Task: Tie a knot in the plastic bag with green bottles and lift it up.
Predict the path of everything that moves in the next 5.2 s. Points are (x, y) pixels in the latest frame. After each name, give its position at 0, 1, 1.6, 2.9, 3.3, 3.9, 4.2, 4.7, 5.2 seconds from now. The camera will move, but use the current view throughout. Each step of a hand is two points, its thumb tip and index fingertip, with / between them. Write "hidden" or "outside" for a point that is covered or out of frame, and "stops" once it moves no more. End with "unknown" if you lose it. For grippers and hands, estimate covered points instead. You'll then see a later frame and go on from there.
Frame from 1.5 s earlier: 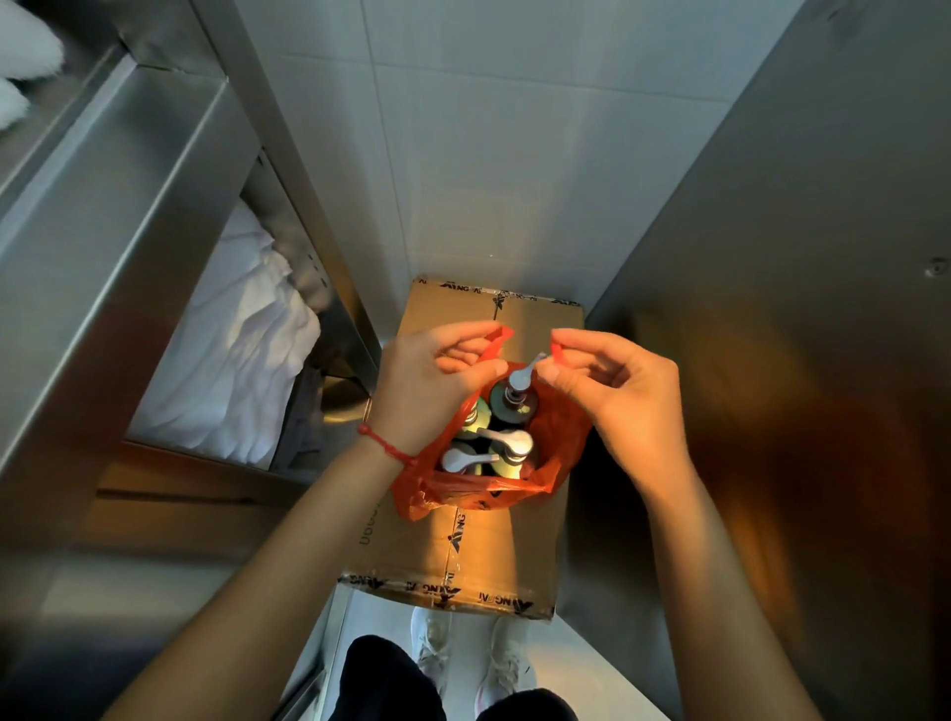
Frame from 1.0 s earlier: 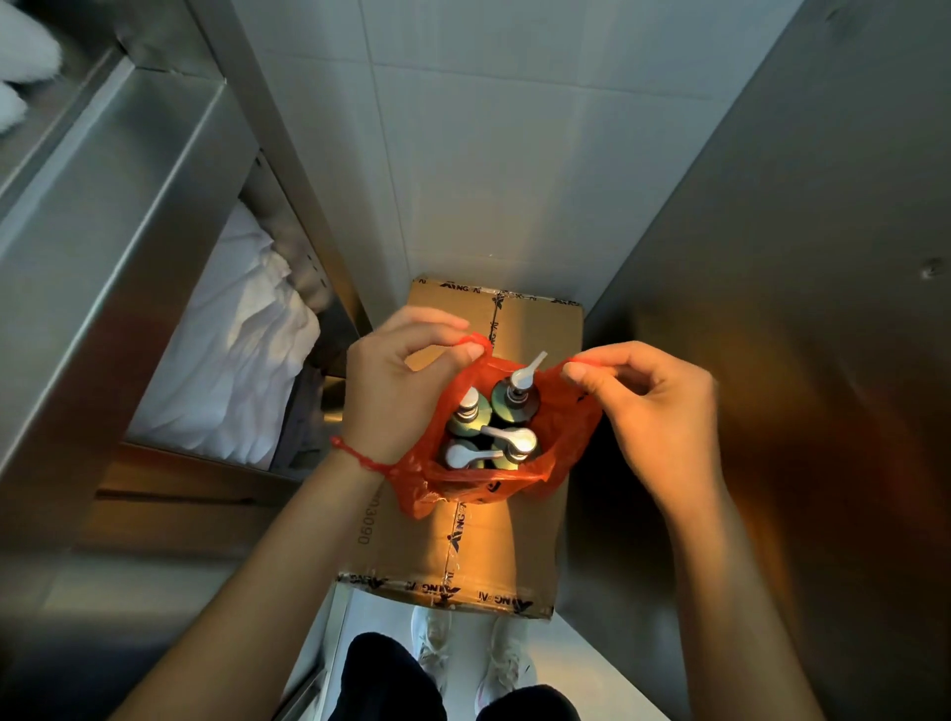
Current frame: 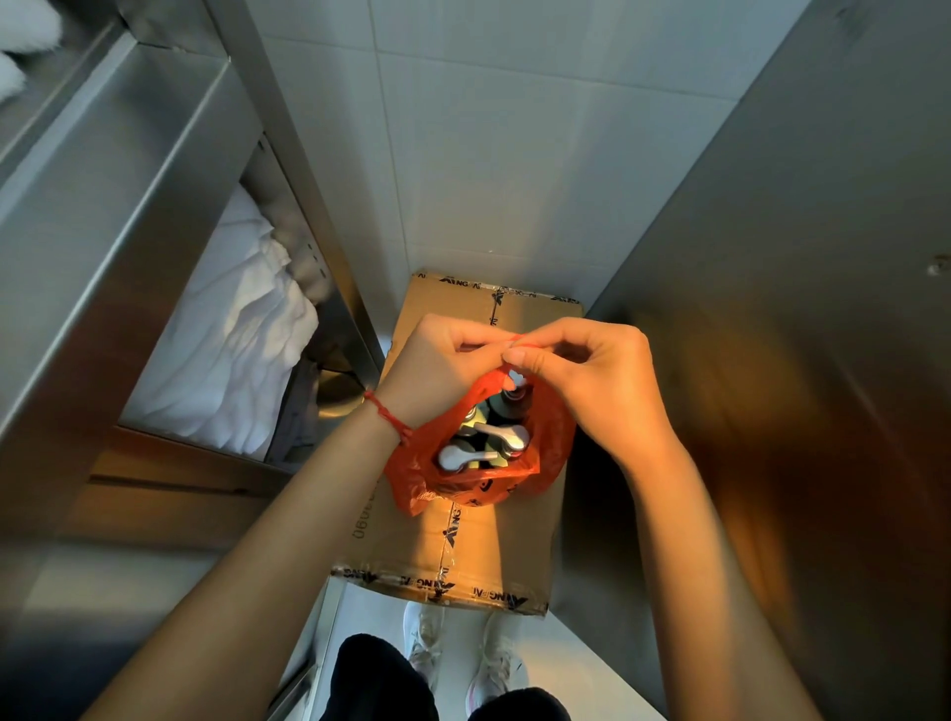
red plastic bag of green pump bottles: (484, 439) (484, 438) (486, 434) (469, 436) (464, 432) (468, 429) (472, 424) (475, 434) (480, 448)
left hand: (514, 349)/(533, 333) (519, 339)/(532, 351) (497, 324)/(518, 361) (451, 344)/(463, 365) (451, 334)/(462, 366) (455, 324)/(485, 338) (452, 328)/(481, 336) (403, 368)/(417, 399) (498, 357)/(510, 395)
right hand: (506, 349)/(509, 343) (510, 355)/(515, 330) (521, 341)/(517, 328) (491, 387)/(487, 394) (465, 398)/(491, 360) (486, 358)/(484, 393) (496, 346)/(492, 350) (584, 385)/(581, 385) (504, 355)/(506, 344)

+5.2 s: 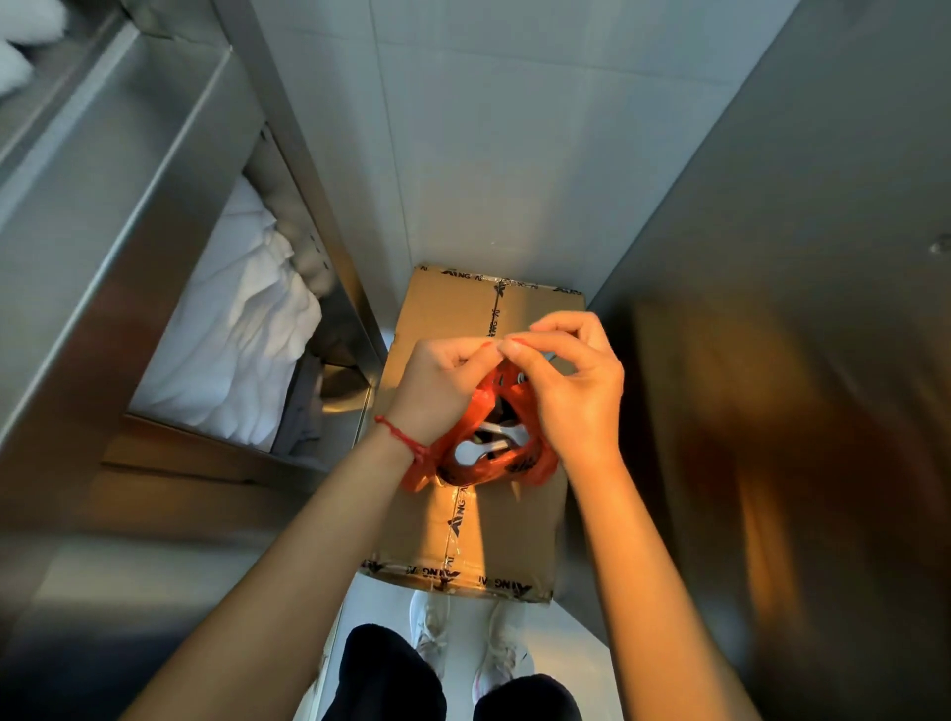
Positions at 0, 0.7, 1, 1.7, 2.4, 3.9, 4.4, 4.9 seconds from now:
red plastic bag of green pump bottles: (484, 434) (484, 446) (484, 465) outside outside hidden hidden hidden
left hand: (502, 344)/(513, 382) (513, 329)/(535, 348) (528, 324)/(557, 332) (529, 477)/(579, 513) outside unknown
right hand: (507, 342)/(510, 331) (529, 366)/(506, 366) (504, 400)/(497, 364) (484, 616)/(482, 654) outside unknown

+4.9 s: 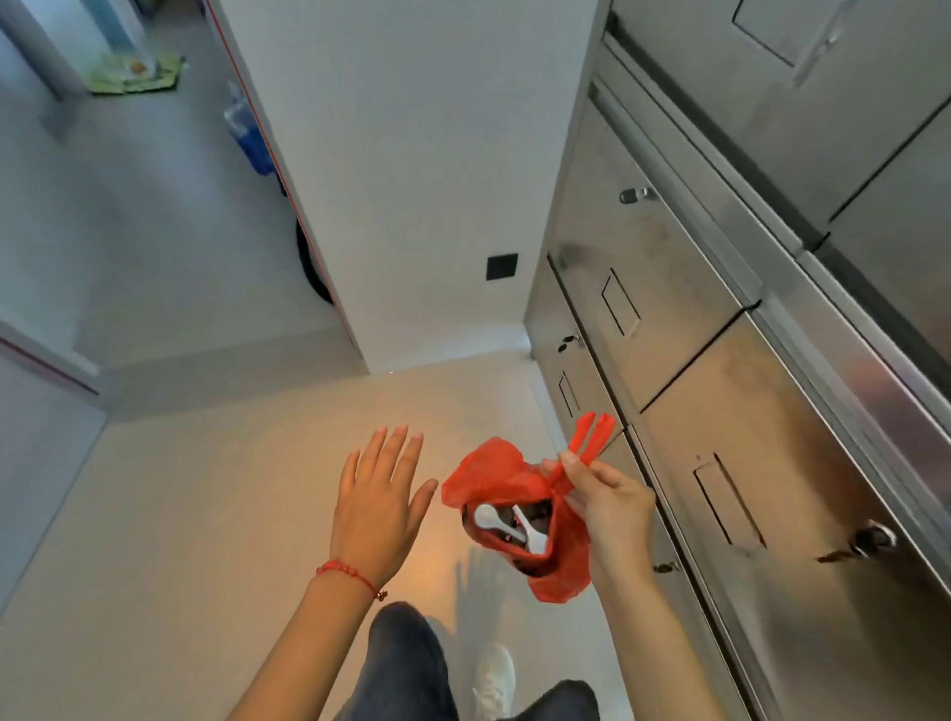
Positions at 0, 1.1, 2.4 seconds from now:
red plastic bag of green pump bottles: (520, 519) (486, 298) (472, 345)
left hand: (438, 469)/(416, 441) (447, 289)/(437, 287) (447, 346)/(440, 345)
right hand: (555, 455)/(549, 461) (504, 292)/(503, 288) (486, 335)/(484, 336)

